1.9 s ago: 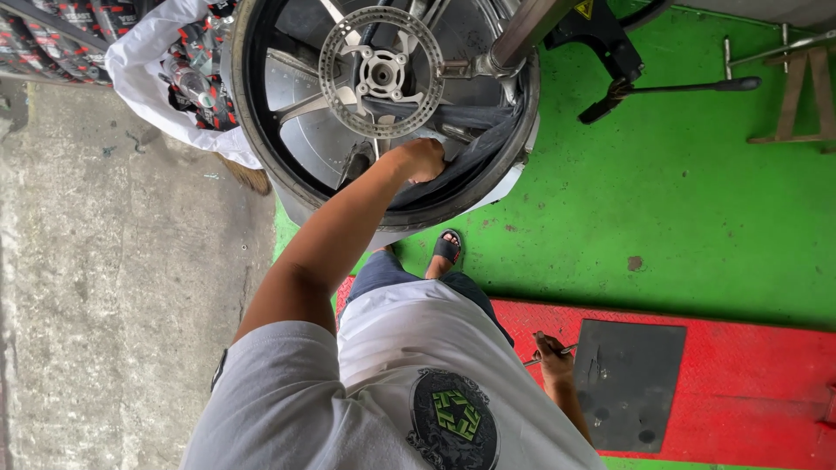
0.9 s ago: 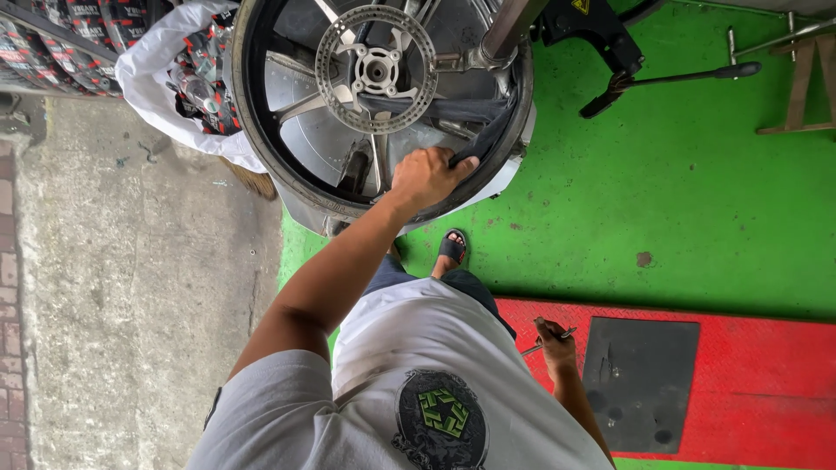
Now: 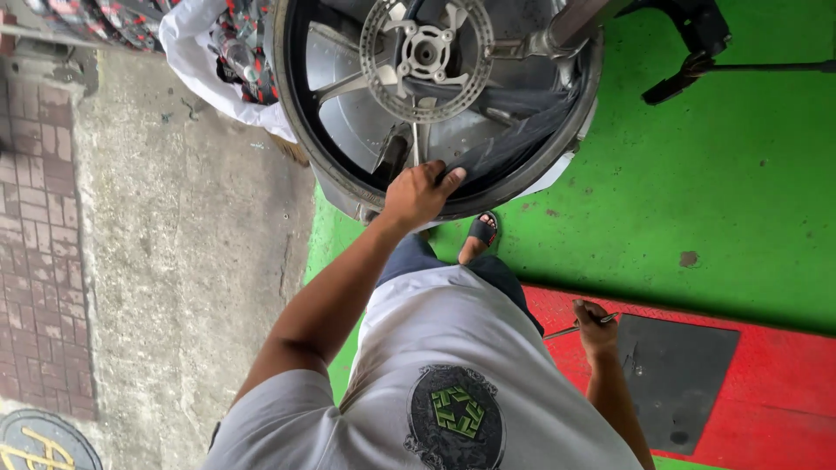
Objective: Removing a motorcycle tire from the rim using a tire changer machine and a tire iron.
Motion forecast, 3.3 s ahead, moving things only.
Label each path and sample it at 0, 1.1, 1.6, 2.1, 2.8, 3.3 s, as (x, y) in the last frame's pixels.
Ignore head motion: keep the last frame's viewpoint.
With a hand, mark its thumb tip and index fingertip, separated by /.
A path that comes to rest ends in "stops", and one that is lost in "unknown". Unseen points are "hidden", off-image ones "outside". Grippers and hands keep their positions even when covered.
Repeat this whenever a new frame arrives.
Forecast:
black rubber inner tube: (503, 144) (500, 153) (548, 107) (491, 134) (503, 158) (504, 160)
metal tire iron: (581, 326) (578, 352) (580, 366) (586, 375) (582, 208) hidden
left hand: (460, 172)/(441, 186) (472, 173)/(461, 159) (576, 97)/(546, 131) (466, 108)/(467, 127) (466, 210)/(445, 193) (460, 192)/(438, 168)
right hand: (575, 300)/(575, 305) (578, 333)/(575, 339) (581, 346)/(577, 351) (586, 346)/(587, 354) (507, 198)/(518, 165) (500, 195)/(519, 177)

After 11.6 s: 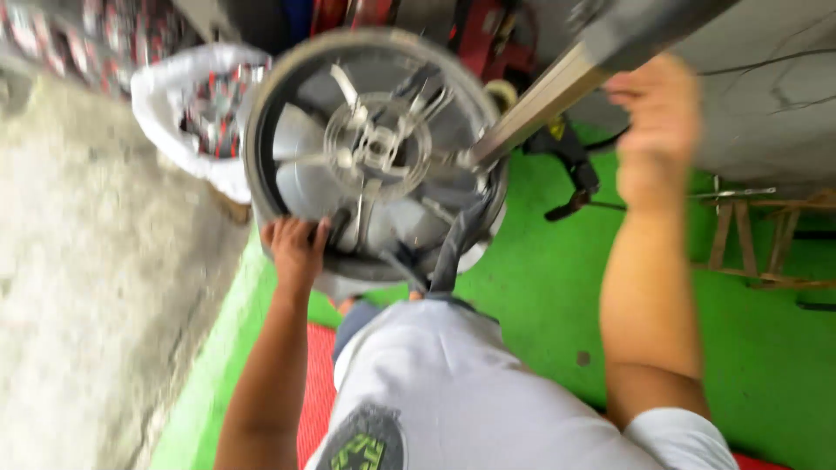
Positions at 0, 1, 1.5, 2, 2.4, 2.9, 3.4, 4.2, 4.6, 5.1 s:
black rubber inner tube: (447, 261) (447, 261) (453, 240) (463, 217) (467, 243) (415, 226) (349, 251) (308, 297) (258, 239) (236, 225)
tire changer swing arm with mounting head: (542, 102) (461, 110) (451, 93) (446, 120) stops
left hand: (326, 222)/(314, 239) (316, 223)/(310, 234) (438, 212)/(419, 191) (427, 212)/(429, 186) (431, 210)/(436, 196) (411, 205)/(411, 211) (359, 229)/(360, 226) (305, 222)/(302, 227) (241, 160)/(230, 161) (395, 251)/(375, 245)
right hand: (660, 132)/(657, 57) (467, 39)/(464, 62) (441, 131)/(467, 100) (467, 218)/(470, 237) (487, 266)/(494, 285) (393, 265)/(413, 281) (337, 302)/(341, 290) (386, 312)/(367, 270) (403, 262)/(402, 249) (447, 225)/(456, 224)

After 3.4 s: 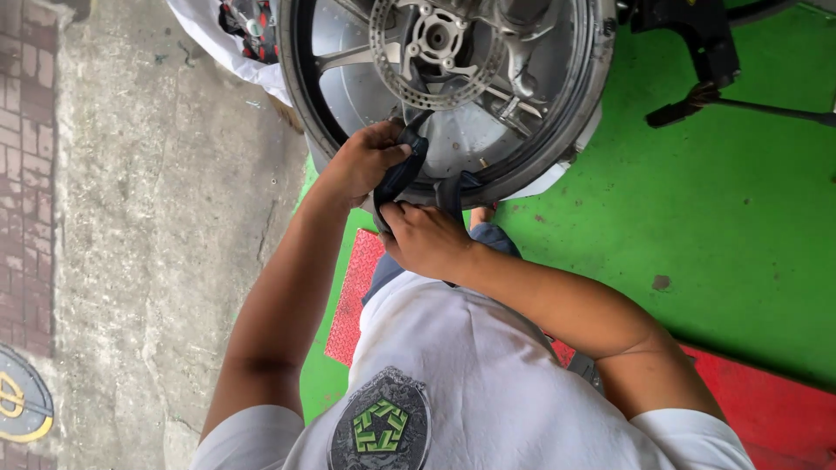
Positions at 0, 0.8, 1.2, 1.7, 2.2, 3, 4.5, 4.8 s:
black rubber inner tube: (398, 176) (357, 226) (303, 163) (280, 146) (294, 75) (334, 152) (342, 40) (409, 80)
left hand: (410, 150)/(412, 146) (350, 143)/(347, 148) (276, 69)/(264, 71) (451, 176)/(429, 167) outside (472, 122)/(452, 136) (238, 11)/outside (464, 196)/(456, 162)
right hand: (386, 234)/(390, 221) (439, 242)/(419, 197) (460, 187)/(460, 171) (514, 143)/(527, 143) (608, 54)/(647, 21) (563, 5)/outside (512, 156)/(529, 123) (538, 126)/(567, 110)

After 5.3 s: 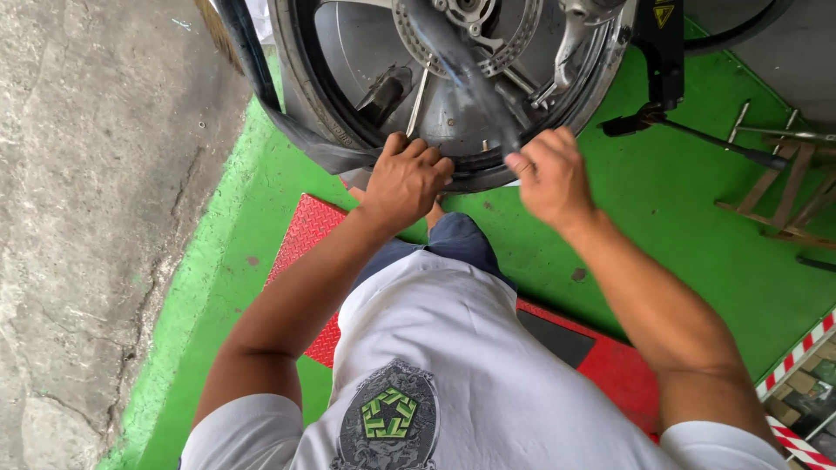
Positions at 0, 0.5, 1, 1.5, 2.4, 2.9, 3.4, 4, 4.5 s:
black rubber inner tube: (457, 65) (487, 61) (499, 75) (491, 75) (507, 93) (506, 98) (501, 104) (497, 106) (522, 140)
left hand: (455, 177)/(436, 176) (489, 179)/(491, 167) (494, 182)/(492, 170) (486, 182)/(485, 182) (491, 195)/(492, 181) (493, 203)/(501, 164) (492, 189)/(492, 185) (487, 192)/(486, 174) (498, 199)/(504, 190)
right hand: (509, 156)/(529, 165) (534, 137)/(549, 117) (543, 175)/(560, 139) (522, 183)/(549, 150) (531, 183)/(555, 155) (527, 183)/(537, 147) (509, 198)/(533, 155) (510, 186)/(521, 167) (523, 191)/(519, 190)

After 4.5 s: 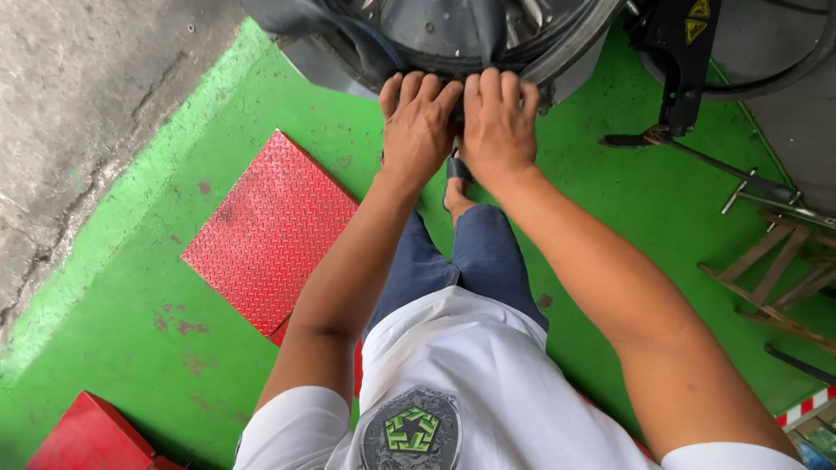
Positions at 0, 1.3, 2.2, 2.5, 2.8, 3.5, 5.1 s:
black rubber inner tube: (490, 29) outside outside outside outside outside outside
left hand: (447, 108)/(456, 97) (448, 94)/(450, 90) (457, 93)/(458, 90) (461, 86)/(461, 90) (488, 102)/(467, 85) (420, 53)/(403, 50) unknown
right hand: (479, 104)/(473, 101) (483, 112)/(485, 89) (499, 42)/outside (491, 58)/(524, 67) (483, 51)/(522, 67) (424, 11)/(450, 27) unknown

